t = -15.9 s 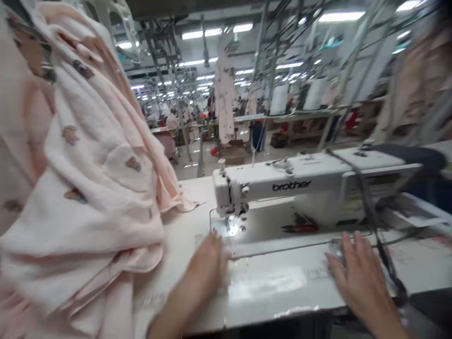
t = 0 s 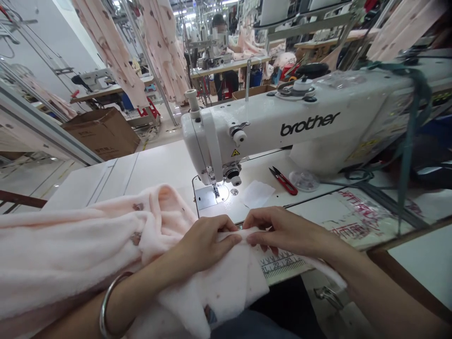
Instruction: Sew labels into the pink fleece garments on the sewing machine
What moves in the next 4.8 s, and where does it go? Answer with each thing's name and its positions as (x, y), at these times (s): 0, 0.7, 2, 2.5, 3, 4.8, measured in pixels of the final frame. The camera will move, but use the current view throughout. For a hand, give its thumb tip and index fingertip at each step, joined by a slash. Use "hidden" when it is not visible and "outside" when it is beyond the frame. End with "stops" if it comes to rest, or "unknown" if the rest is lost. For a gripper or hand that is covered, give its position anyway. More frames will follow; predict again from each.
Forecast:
pink fleece garment with bear print: (124, 250) (121, 230) hidden (121, 233) (117, 231) (111, 230)
left hand: (240, 237)/(239, 239) (216, 198)/(211, 204) unknown
right hand: (249, 238)/(250, 239) (223, 198)/(230, 195) unknown

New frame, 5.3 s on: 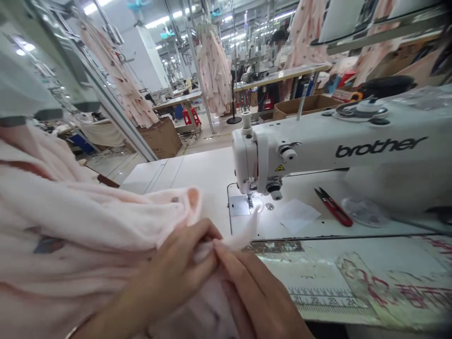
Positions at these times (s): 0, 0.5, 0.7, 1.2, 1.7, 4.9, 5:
pink fleece garment with bear print: (106, 250) (128, 245) (155, 222) stops
left hand: (216, 243)/(215, 245) (255, 265)/(255, 258) (246, 230)/(242, 229) (240, 201)/(243, 202) (244, 211)/(251, 212) (243, 204)/(244, 206) (243, 204)/(244, 206)
right hand: (241, 283)/(223, 251) (286, 264)/(280, 265) (284, 221)/(281, 225) (248, 196)/(252, 202) (259, 213)/(260, 214) unknown

